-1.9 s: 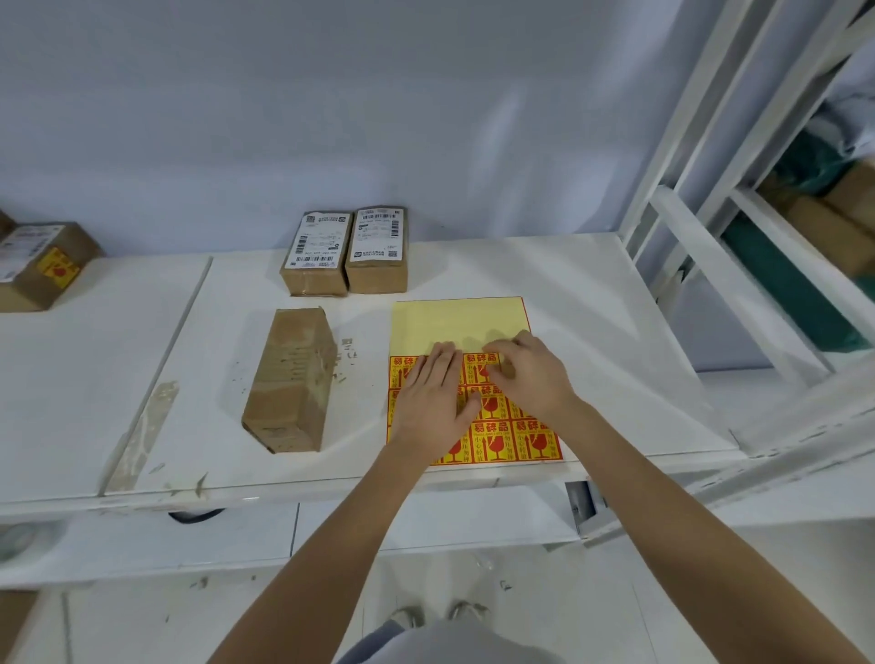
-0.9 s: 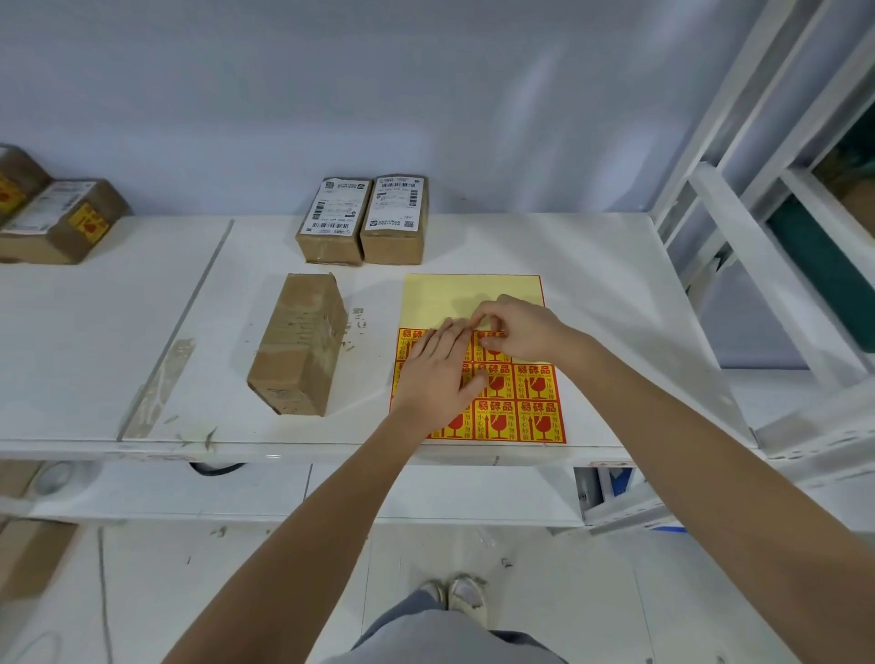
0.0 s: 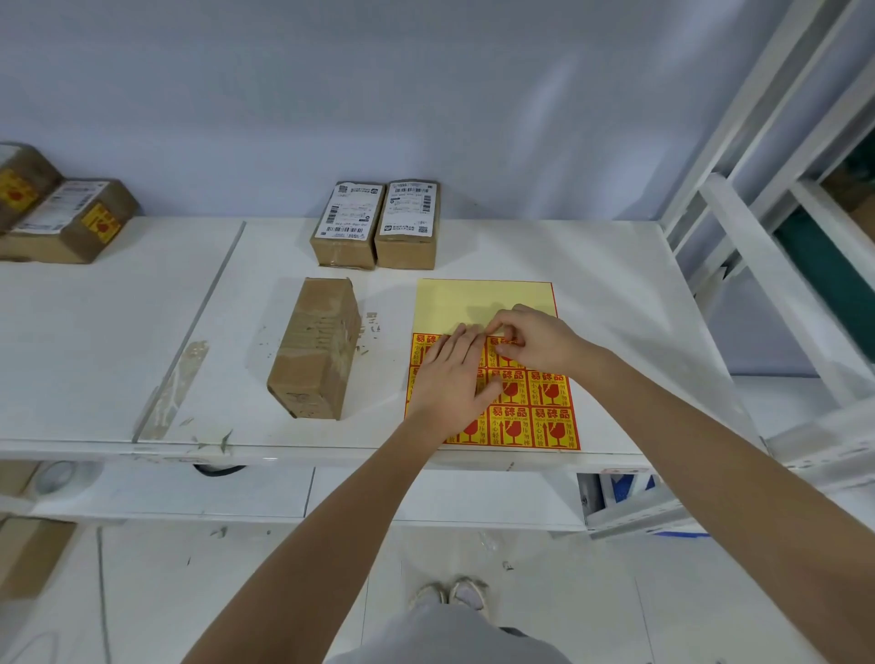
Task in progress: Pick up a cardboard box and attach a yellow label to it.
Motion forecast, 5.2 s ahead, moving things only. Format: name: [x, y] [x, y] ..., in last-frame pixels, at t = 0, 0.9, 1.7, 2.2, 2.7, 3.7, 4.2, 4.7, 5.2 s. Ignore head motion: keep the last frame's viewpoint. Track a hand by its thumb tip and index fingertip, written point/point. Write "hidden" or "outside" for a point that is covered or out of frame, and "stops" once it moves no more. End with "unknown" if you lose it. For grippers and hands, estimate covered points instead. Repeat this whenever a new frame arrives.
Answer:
yellow and red fragile sticker: [502, 350] [502, 350] [504, 352] [508, 356] [540, 332] [490, 345] [460, 327] [396, 341] [314, 326]
left hand: [500, 372]/[481, 327] [504, 366]/[485, 323] [498, 368]/[480, 331] [495, 367]/[482, 331] [498, 367]/[483, 331] [476, 335]/[473, 344] [428, 330]/[444, 353] [364, 304]/[372, 333] [306, 293]/[312, 316]
right hand: [494, 345]/[485, 330] [498, 346]/[489, 333] [497, 347]/[490, 336] [508, 350]/[512, 348] [557, 317]/[558, 318] [506, 334]/[513, 297] [482, 322]/[477, 323] [427, 329]/[419, 332] [353, 309]/[350, 323]

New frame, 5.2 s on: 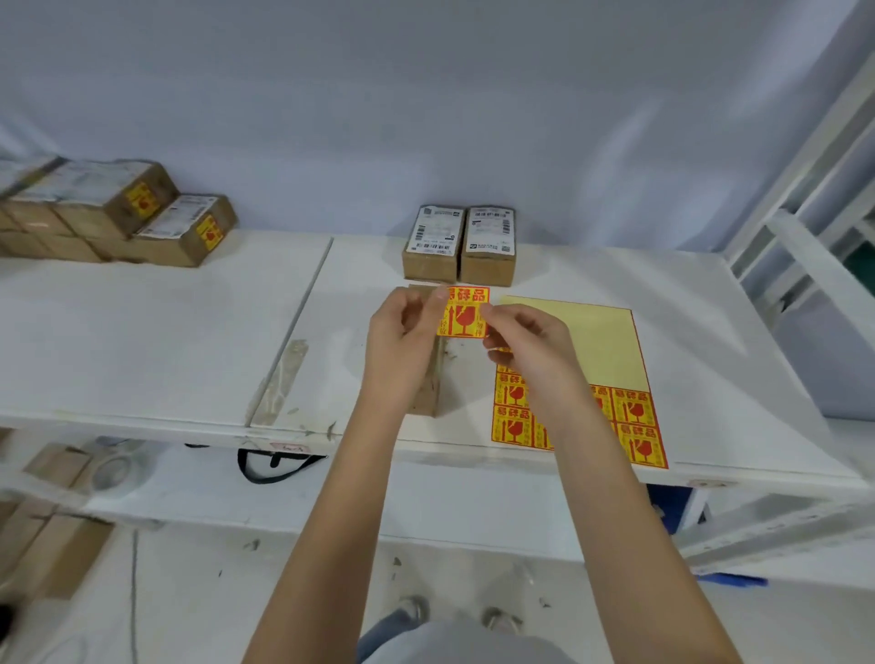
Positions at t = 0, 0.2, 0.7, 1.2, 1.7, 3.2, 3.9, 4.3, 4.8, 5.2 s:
yellow and red fragile sticker: [463, 312] [427, 297] [405, 296] [411, 312] [411, 317] [413, 321] [410, 321] [408, 320] stops
left hand: [441, 288]/[446, 308] [415, 280]/[418, 296] [398, 279]/[401, 295] [403, 294]/[402, 307] [402, 299]/[402, 313] [406, 305]/[400, 315] [402, 308]/[406, 296] [403, 337]/[405, 299] [408, 332]/[413, 298] [415, 335]/[427, 299]
right hand: [480, 304]/[478, 316] [456, 290]/[453, 299] [434, 289]/[435, 300] [437, 306]/[438, 315] [435, 313]/[439, 320] [437, 317]/[438, 323] [435, 317]/[452, 322] [388, 330]/[401, 296] [396, 330]/[421, 297] [417, 338]/[433, 299]

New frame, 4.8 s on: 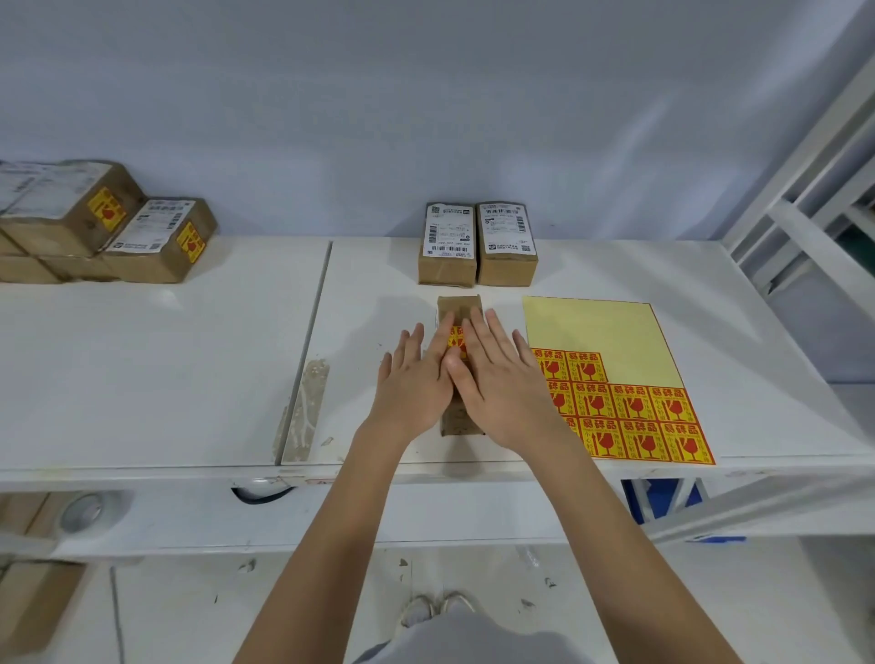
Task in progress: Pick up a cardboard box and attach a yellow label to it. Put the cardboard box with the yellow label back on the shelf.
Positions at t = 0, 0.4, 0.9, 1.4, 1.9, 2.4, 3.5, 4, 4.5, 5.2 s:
small cardboard box with shipping label: [458, 359] [458, 359] [464, 369] [461, 348] [396, 306] [363, 275] [266, 288] [188, 287] [138, 233] [138, 194]
small cardboard box with shipping label: [448, 244] [448, 244] [448, 244] [448, 244] [448, 244] [450, 237] [435, 246] [348, 217] [267, 219] [260, 227]
yellow and red fragile sticker: [457, 340] [457, 340] [465, 342] [462, 324] [414, 278] [381, 254] [281, 270] hidden hidden hidden
left hand: [453, 350]/[451, 312] [476, 358]/[471, 313] [451, 331]/[424, 299] [456, 316]/[443, 307] [407, 273]/[382, 287] [380, 253]/[332, 261] [282, 272]/[212, 267] [206, 275]/[122, 270] [157, 229]/[73, 209] [162, 198]/[98, 166]
right hand: [450, 352]/[464, 311] [472, 359]/[476, 313] [474, 358]/[493, 313] [468, 329]/[462, 304] [444, 271]/[445, 261] [424, 252]/[438, 239] [395, 257]/[426, 225] [317, 228]/[352, 198] [225, 230]/[268, 196] [209, 229]/[265, 203]

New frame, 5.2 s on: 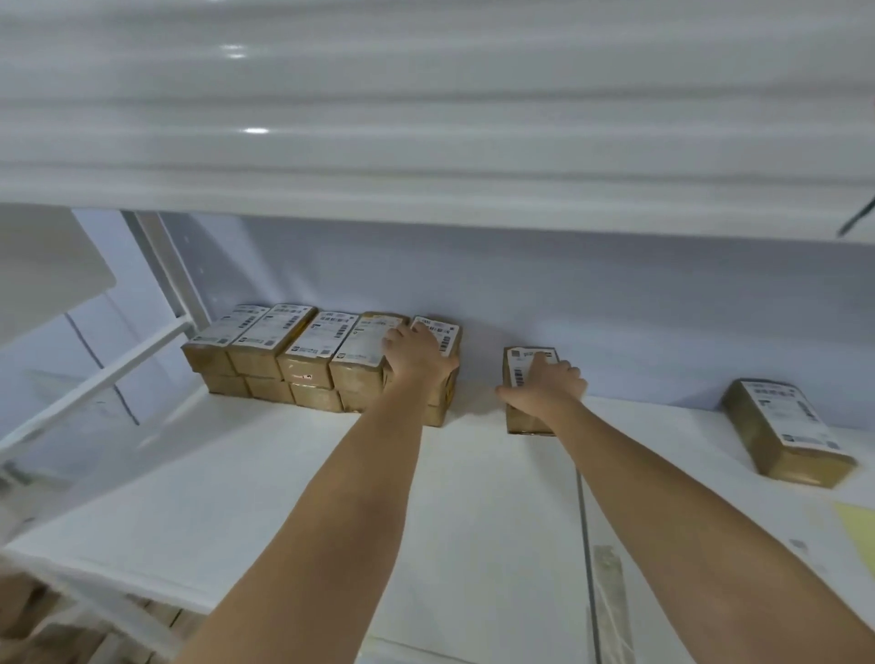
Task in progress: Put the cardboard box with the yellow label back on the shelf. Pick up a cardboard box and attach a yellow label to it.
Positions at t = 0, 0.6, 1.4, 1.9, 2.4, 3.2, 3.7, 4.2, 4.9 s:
small cardboard box with shipping label: [530, 387] [562, 407] [623, 431] [694, 499] [836, 569] [843, 623] [837, 615] [827, 615] [827, 615]
left hand: [456, 356]/[409, 325] [448, 351]/[415, 328] [618, 420]/[599, 407] [686, 469]/[662, 444] [812, 552]/[743, 498] [843, 579]/[832, 548] [874, 597]/[828, 527] outside outside
right hand: [496, 389]/[539, 366] [530, 403]/[573, 384] [595, 442]/[647, 416] [726, 513]/[744, 497] [868, 582]/outside outside/[865, 584] outside outside outside

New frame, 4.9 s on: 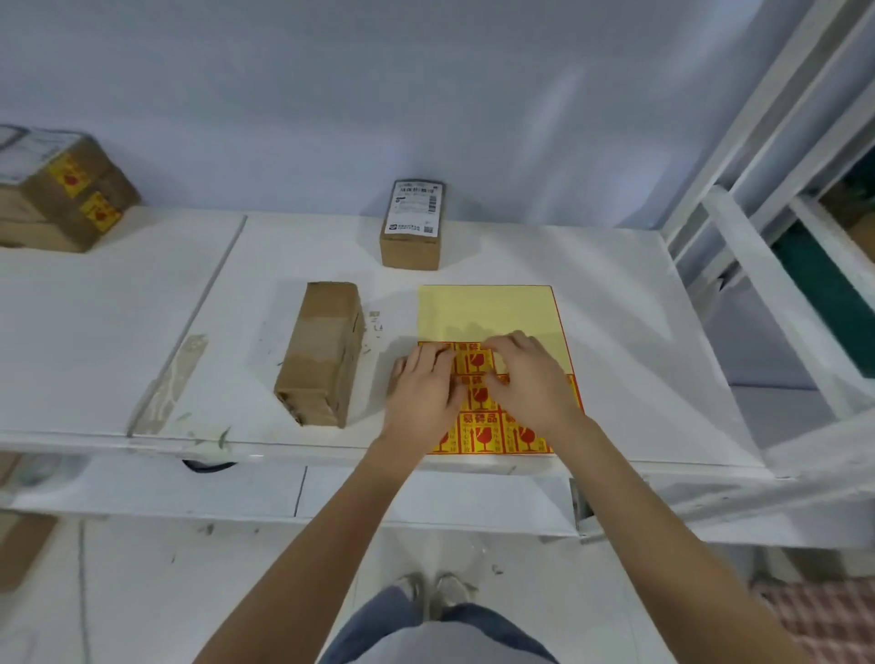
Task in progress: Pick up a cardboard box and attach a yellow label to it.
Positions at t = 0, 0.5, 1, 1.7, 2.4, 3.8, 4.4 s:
yellow and red fragile sticker: [474, 359] [474, 359] [474, 359] [467, 354] [468, 355] [481, 355] [498, 352]
left hand: [457, 377]/[449, 362] [453, 370]/[441, 347] [452, 369]/[441, 350] [452, 368]/[444, 347] [452, 368]/[444, 347] [456, 368]/[446, 349] [447, 337]/[450, 336]
right hand: [487, 366]/[482, 338] [461, 346]/[451, 335] [461, 346]/[455, 338] [462, 345]/[453, 333] [462, 344]/[451, 329] [488, 343]/[484, 339] [498, 328]/[491, 328]

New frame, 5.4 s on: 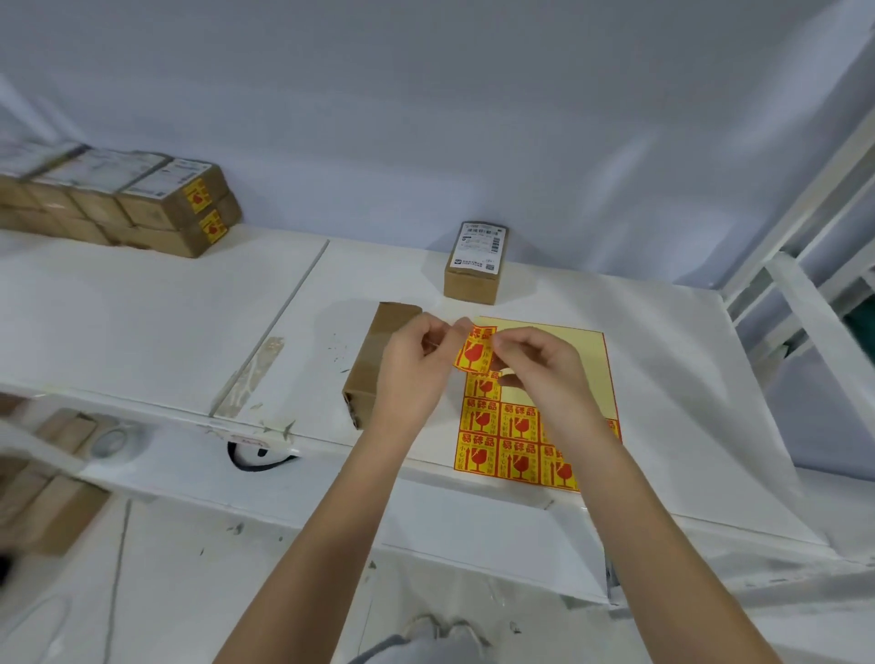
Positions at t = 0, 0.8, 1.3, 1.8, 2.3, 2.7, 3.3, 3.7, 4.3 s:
yellow and red fragile sticker: [476, 349] [369, 314] [383, 342] stops
left hand: [464, 317]/[459, 349] [359, 288]/[353, 314] [370, 320]/[362, 343] [369, 320]/[365, 335] [372, 322]/[365, 337] [374, 324]/[363, 337] [375, 324]/[360, 336] stops
right hand: [493, 338]/[488, 337] [390, 303]/[388, 300] [395, 334]/[401, 330] [400, 333]/[423, 327] [404, 337]/[420, 330] [406, 341]/[415, 331] [405, 343]/[413, 332] [392, 342]/[408, 324] [372, 355]/[410, 321]

